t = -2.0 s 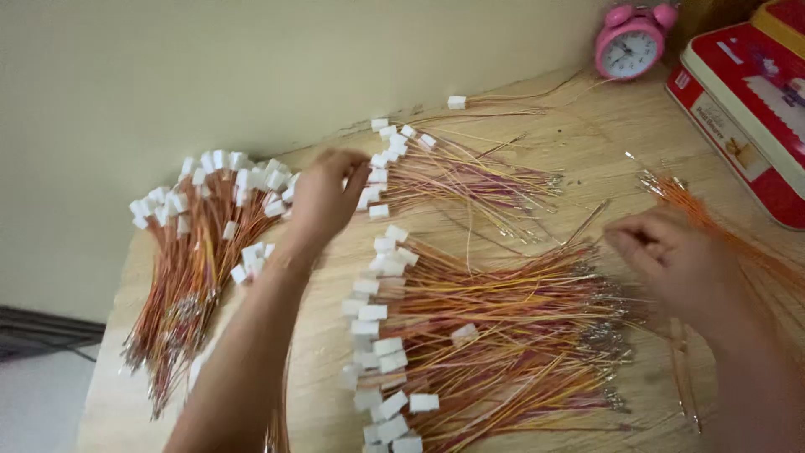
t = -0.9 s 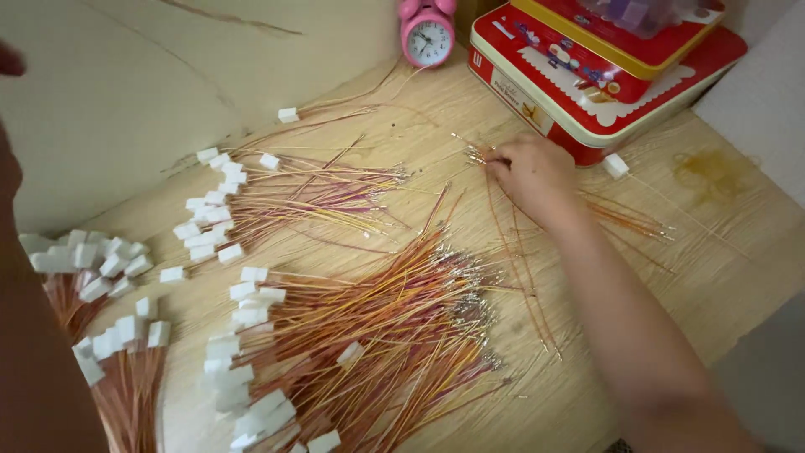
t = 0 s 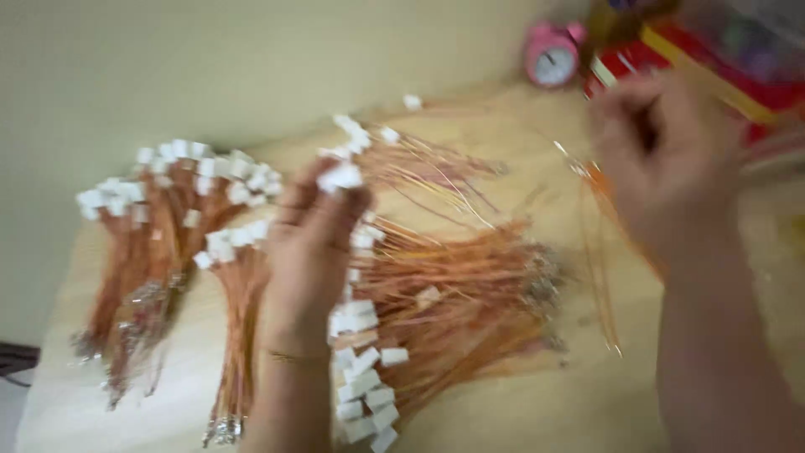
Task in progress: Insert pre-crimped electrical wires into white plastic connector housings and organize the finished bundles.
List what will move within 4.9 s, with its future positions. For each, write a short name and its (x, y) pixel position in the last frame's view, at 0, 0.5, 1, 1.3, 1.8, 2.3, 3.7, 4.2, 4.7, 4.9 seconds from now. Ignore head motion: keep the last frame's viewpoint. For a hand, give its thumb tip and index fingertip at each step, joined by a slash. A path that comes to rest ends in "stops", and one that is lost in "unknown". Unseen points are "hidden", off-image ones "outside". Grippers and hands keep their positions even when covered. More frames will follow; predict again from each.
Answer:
white connector with wires: (340, 177) (379, 190) (383, 194) (386, 197) (394, 201) (389, 210) hidden hidden hidden hidden
white connector with wires: hidden hidden hidden hidden hidden hidden hidden hidden (327, 179) (307, 153)
orange crimped wire: hidden (422, 196) (418, 199) (421, 199) (418, 205) (412, 213) hidden hidden hidden hidden
left hand: (338, 198)/(327, 162) (363, 198)/(372, 168) (364, 198)/(376, 172) (367, 201)/(383, 174) (379, 205)/(387, 177) (369, 215)/(379, 189) (315, 240)/(319, 217) (312, 197)/(311, 181) (316, 187)/(327, 176) (309, 156)/(313, 144)
right hand: (602, 110)/(610, 112) (436, 204)/(431, 190) (431, 207)/(425, 198) (436, 200)/(435, 197) (434, 204)/(431, 203) (415, 215)/(418, 206) (588, 202)/(600, 208) unknown

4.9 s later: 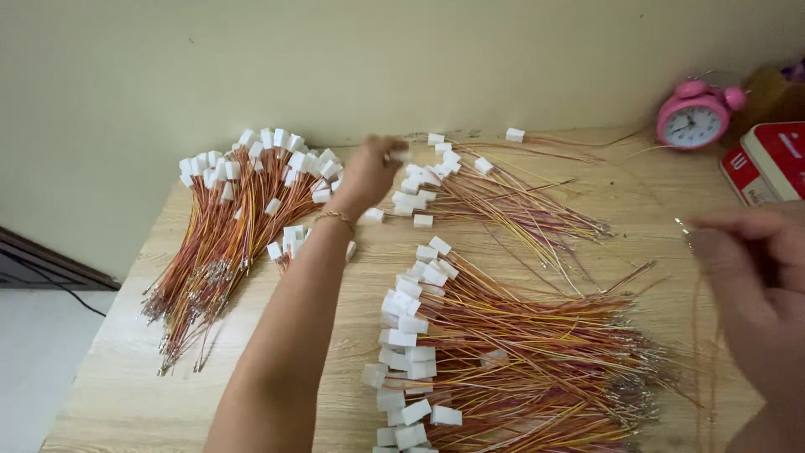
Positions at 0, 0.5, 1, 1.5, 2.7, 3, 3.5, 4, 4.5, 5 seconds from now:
white connector with wires: (399, 156) (463, 130) (490, 237) (490, 241) (492, 242) (496, 244) (503, 252) (490, 255) (496, 261) (474, 250)
orange crimped wire: (688, 232) (634, 243) (543, 261) (538, 258) (537, 260) (532, 258) (530, 263) (524, 276) (522, 275) hidden
left hand: (400, 160)/(406, 148) (444, 144)/(457, 122) (471, 244)/(483, 215) (470, 245)/(482, 214) (471, 244)/(482, 221) (477, 247)/(489, 224) (484, 255)/(495, 230) (473, 257)/(483, 230) (473, 257)/(483, 231) (452, 246)/(463, 217)
right hand: (709, 237)/(712, 226) (644, 255)/(650, 245) (561, 267)/(563, 263) (557, 258)/(561, 261) (556, 257)/(558, 259) (552, 259)/(553, 260) (543, 258)/(547, 261) (538, 274)/(545, 287) (532, 278)/(545, 287) (532, 272)/(543, 244)

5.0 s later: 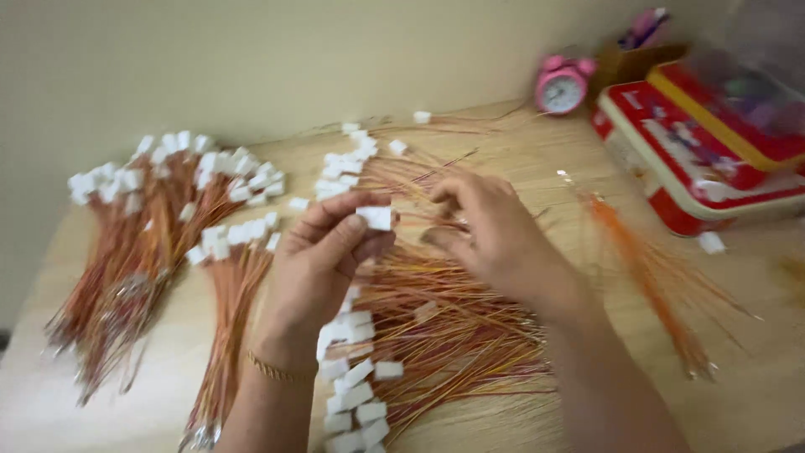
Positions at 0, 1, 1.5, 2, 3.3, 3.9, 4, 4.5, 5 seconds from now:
white connector with wires: (298, 203) (288, 163) (282, 140) (221, 52) (323, 175) (332, 183) (336, 185) (349, 188) (351, 186)
orange crimped wire: hidden hidden hidden hidden (359, 202) (383, 199) (398, 194) (396, 184) (389, 185)
left hand: (353, 217)/(359, 189) (295, 217)/(286, 225) (284, 147)/(281, 128) (214, 66)/(209, 51) (315, 188)/(316, 163) (323, 197)/(322, 167) (326, 195)/(330, 170) (332, 191)/(343, 167) (330, 185)/(347, 165)
right hand: (426, 227)/(432, 202) (631, 245)/(634, 237) (597, 227)/(605, 228) (583, 212)/(590, 219) (373, 205)/(374, 199) (394, 207)/(396, 204) (409, 198)/(410, 196) (412, 189)/(407, 180) (410, 192)/(405, 184)

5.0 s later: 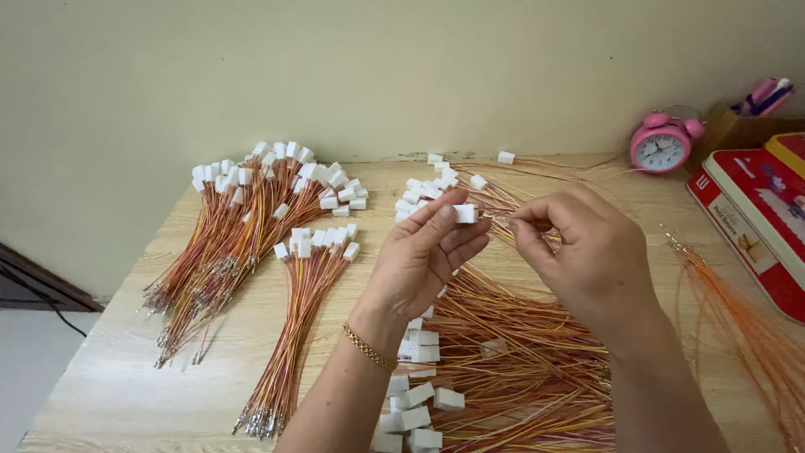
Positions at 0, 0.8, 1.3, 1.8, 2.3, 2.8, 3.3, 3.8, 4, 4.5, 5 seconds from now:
white connector with wires: (464, 214) (466, 217) (474, 227) (472, 228) (474, 225) (425, 217) (384, 183) (424, 270) (425, 270) hidden hidden
orange crimped wire: (506, 219) (501, 227) (494, 235) (488, 238) (490, 234) (513, 225) (490, 190) (533, 272) hidden hidden hidden
left hand: (446, 210)/(461, 195) (451, 215)/(465, 196) (461, 224)/(469, 208) (459, 226)/(467, 209) (463, 223)/(470, 207) (417, 217)/(420, 203) (381, 188)/(382, 174) (419, 274)/(423, 263) (418, 275)/(421, 263) (411, 186)/(415, 178) (462, 194)/(478, 192)
right hand: (524, 229)/(523, 221) (516, 231)/(518, 226) (503, 236)/(508, 237) (497, 237)/(501, 236) (495, 235)/(506, 233) (543, 234)/(532, 225) (532, 212)/(521, 207) (585, 266)/(589, 263) (604, 235)/(611, 214) (661, 242)/(671, 212) (648, 257)/(655, 228)

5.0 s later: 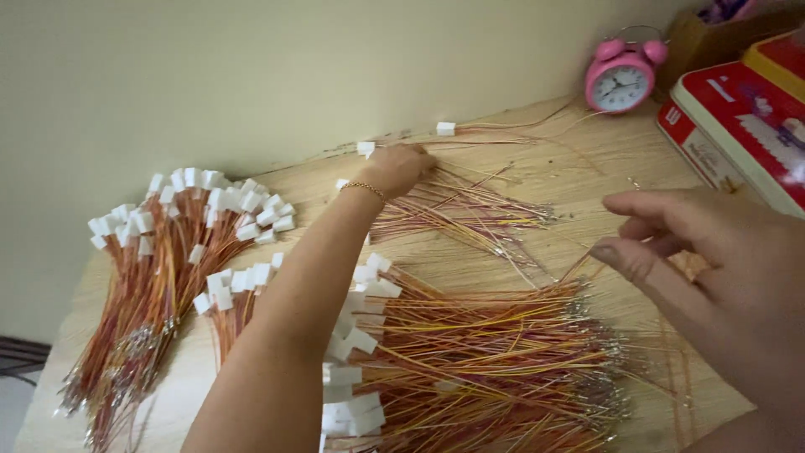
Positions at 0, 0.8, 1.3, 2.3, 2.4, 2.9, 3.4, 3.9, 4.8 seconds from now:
white connector with wires: hidden hidden (309, 218) (332, 214) (326, 213) (345, 217) (336, 219) (380, 219) (420, 227)
orange crimped wire: hidden hidden hidden hidden hidden (602, 166) (667, 181) (598, 164) (421, 241)
left hand: (416, 170)/(435, 163) (355, 44)/(354, 36) (293, 236)/(296, 200) (304, 234)/(314, 204) (298, 232)/(310, 201) (330, 237)/(333, 201) (319, 237)/(319, 202) (370, 244)/(370, 209) (395, 238)/(404, 226)
right hand: (614, 251)/(622, 205) (672, 243)/(679, 182) (704, 226)/(707, 229) (750, 165)/(744, 172) (732, 173)/(738, 174) (622, 168)/(628, 170) (676, 184)/(681, 186) (610, 170)/(604, 163) (421, 252)/(420, 258)

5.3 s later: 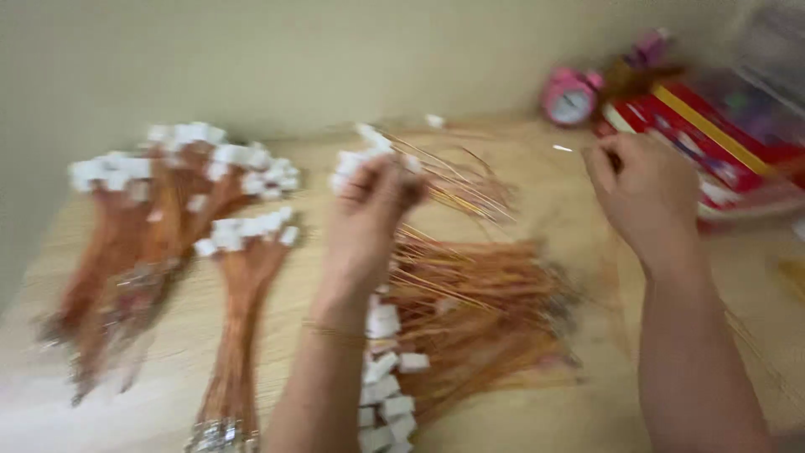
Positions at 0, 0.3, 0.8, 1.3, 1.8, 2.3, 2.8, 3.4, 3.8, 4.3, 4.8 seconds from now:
white connector with wires: (410, 165) (380, 154) (415, 169) (395, 172) (394, 176) (397, 179) (395, 182) (401, 188) (407, 195) (318, 168) (359, 230)
orange crimped wire: (579, 151) (561, 178) (435, 181) (467, 170) (439, 178) (437, 182) (434, 184) (423, 194) (421, 202) (439, 174) hidden
left hand: (395, 172)/(400, 163) (371, 162)/(368, 158) (404, 176)/(409, 164) (372, 168)/(382, 154) (369, 167)/(386, 157) (374, 170)/(392, 159) (374, 172)/(392, 164) (386, 178)/(397, 173) (393, 185)/(397, 177) (306, 165)/(306, 149) (337, 227)/(338, 216)
right hand: (595, 157)/(601, 162) (563, 182)/(558, 178) (451, 182)/(440, 173) (485, 170)/(483, 161) (451, 186)/(449, 177) (453, 185)/(450, 177) (450, 186)/(450, 181) (435, 192)/(436, 191) (424, 201)/(431, 205) (498, 187)/(484, 173) (528, 235)/(520, 230)

